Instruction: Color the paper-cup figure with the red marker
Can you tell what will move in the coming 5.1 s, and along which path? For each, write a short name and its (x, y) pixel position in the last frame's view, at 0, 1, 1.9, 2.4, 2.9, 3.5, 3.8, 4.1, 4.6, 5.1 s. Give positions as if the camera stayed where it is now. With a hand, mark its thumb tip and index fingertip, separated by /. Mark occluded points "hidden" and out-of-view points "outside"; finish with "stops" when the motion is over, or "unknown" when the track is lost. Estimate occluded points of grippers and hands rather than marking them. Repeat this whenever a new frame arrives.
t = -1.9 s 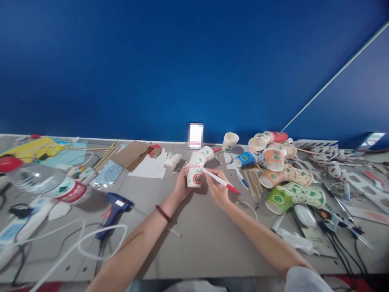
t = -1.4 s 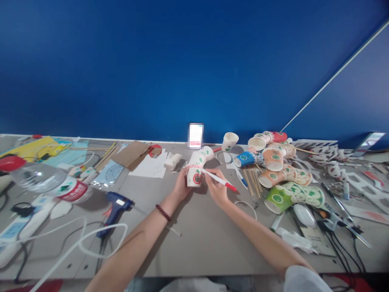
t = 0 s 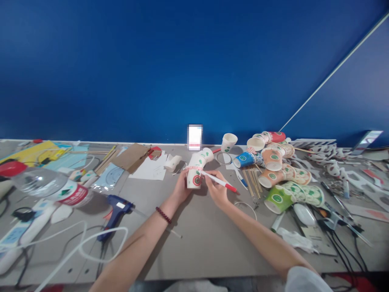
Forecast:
left hand: (191, 168)/(197, 169) (193, 170)/(196, 169) (193, 170)/(198, 171) (193, 170)/(198, 171) (193, 170)/(197, 171) (191, 171)/(195, 172) (195, 172)/(197, 170) stops

